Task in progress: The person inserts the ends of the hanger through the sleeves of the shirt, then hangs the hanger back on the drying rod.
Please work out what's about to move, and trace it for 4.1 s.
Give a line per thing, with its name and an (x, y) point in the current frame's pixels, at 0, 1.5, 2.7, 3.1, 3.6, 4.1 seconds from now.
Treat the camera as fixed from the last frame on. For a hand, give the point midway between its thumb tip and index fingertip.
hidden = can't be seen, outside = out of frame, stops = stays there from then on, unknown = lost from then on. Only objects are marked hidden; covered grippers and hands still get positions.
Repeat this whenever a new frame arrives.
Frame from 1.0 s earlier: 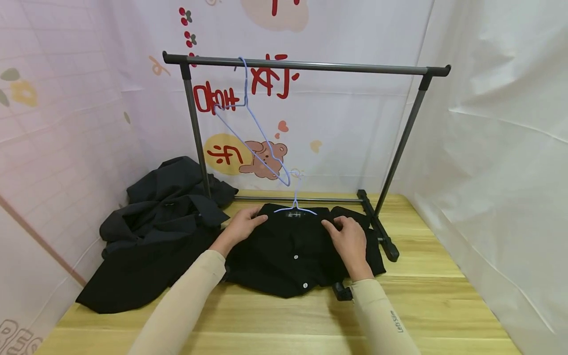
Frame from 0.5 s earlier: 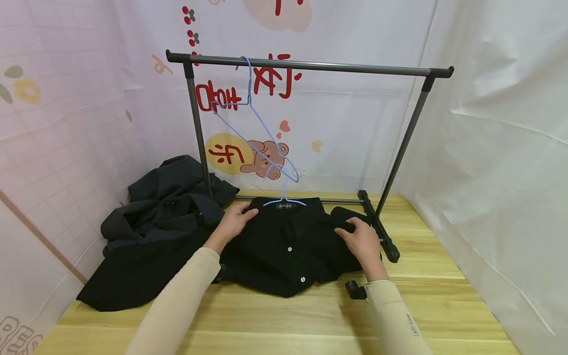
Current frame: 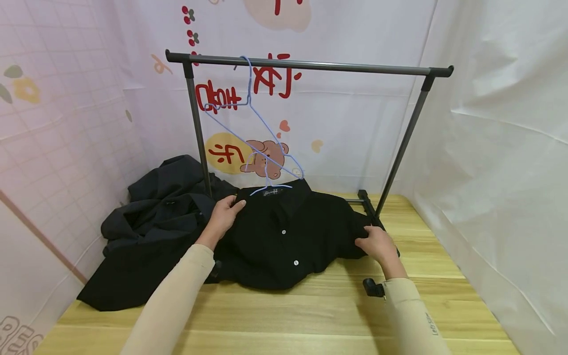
black button-up shirt: (284, 239) (283, 235) (293, 252) (293, 253) (296, 249) (297, 244)
light blue wire hanger: (270, 184) (268, 185) (297, 208) (300, 207) (315, 201) (328, 196)
left hand: (243, 205) (244, 205) (263, 222) (266, 221) (243, 215) (215, 224)
right hand: (363, 234) (386, 204) (331, 228) (334, 228) (349, 227) (359, 225)

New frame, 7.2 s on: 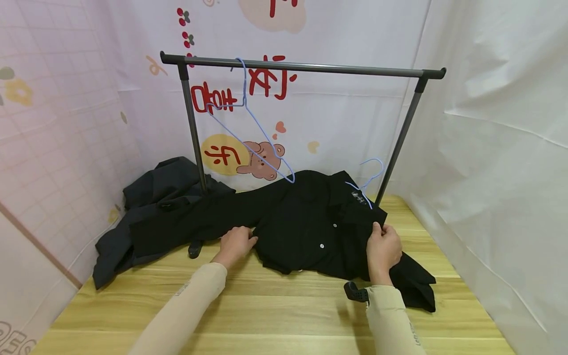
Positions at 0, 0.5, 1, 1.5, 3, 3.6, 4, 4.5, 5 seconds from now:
black button-up shirt: (311, 227) (308, 223) (305, 222) (303, 219) (301, 230) stops
light blue wire hanger: (362, 188) (366, 185) (375, 182) (381, 182) (374, 186) stops
left hand: (252, 242) (236, 202) (206, 226) (202, 207) (184, 245) (186, 239) (179, 205) (215, 249) (226, 273)
right hand: (381, 227) (385, 225) (393, 222) (397, 221) (389, 225) (388, 230) stops

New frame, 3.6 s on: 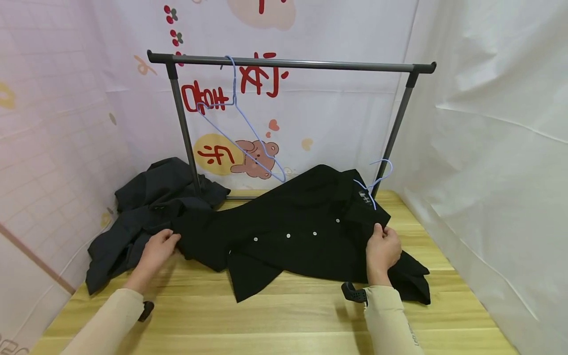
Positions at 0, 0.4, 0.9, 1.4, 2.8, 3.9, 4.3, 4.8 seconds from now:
black button-up shirt: (295, 229) (294, 229) (291, 230) (292, 230) (291, 233) (292, 222) (292, 221) (291, 218)
light blue wire hanger: (369, 187) (371, 188) (368, 187) (368, 187) (369, 185) (352, 160) stops
left hand: (178, 241) (170, 207) (207, 251) (218, 275) (189, 279) (265, 252) (262, 260) (268, 253)
right hand: (383, 228) (383, 228) (380, 227) (380, 226) (382, 224) (365, 195) stops

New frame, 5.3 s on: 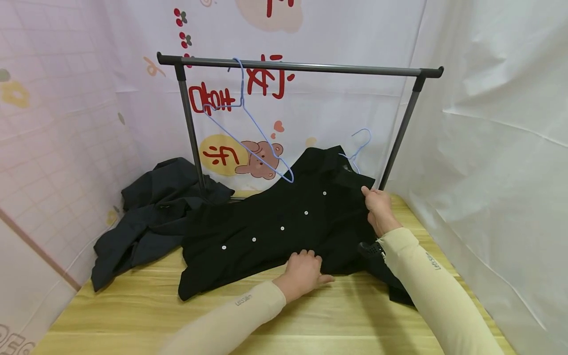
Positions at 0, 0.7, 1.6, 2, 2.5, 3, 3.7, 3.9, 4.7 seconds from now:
light blue wire hanger: (352, 158) (351, 156) (353, 157) (357, 158) (358, 160) (361, 162) stops
left hand: (323, 275) (331, 268) (293, 213) (288, 252) (281, 292) (272, 235) (228, 235) (228, 223) (189, 233)
right hand: (365, 192) (368, 191) (365, 190) (370, 192) (373, 195) (373, 197) (378, 197) stops

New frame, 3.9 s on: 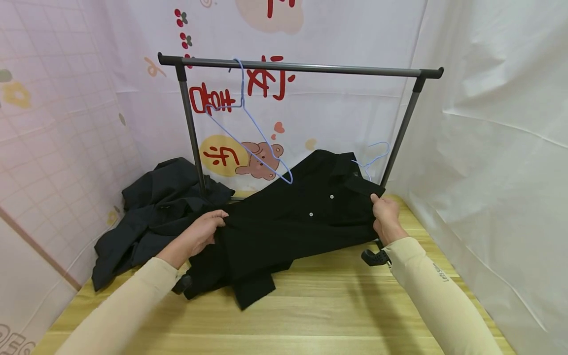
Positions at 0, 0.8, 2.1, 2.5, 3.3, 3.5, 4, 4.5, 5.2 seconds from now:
black button-up shirt: (296, 224) (299, 231) (317, 226) (344, 209) (376, 202) stops
light blue wire hanger: (365, 166) (365, 164) (366, 142) (389, 106) (406, 98) (397, 109) stops
left hand: (227, 225) (188, 234) (197, 157) (197, 157) (198, 156) (197, 157) (197, 157) (197, 161) (166, 198)
right hand: (378, 201) (379, 200) (391, 177) (423, 140) (445, 123) (433, 137) (429, 127) (382, 136) (314, 198)

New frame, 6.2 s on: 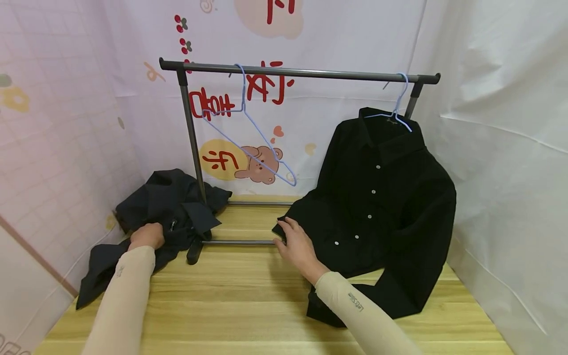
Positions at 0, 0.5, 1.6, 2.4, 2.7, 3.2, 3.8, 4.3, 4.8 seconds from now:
dark gray button-up shirt: (162, 216) (189, 213) (264, 235) (284, 250) (288, 263) (283, 271) (281, 259) (274, 259) (269, 260)
left hand: (157, 238) (139, 212) (256, 204) (249, 209) (248, 234) (245, 264) (238, 252) (229, 267) (230, 243)
right hand: (277, 231) (285, 231) (300, 217) (330, 225) (322, 254) (318, 271) (312, 254) (314, 258) (318, 245)

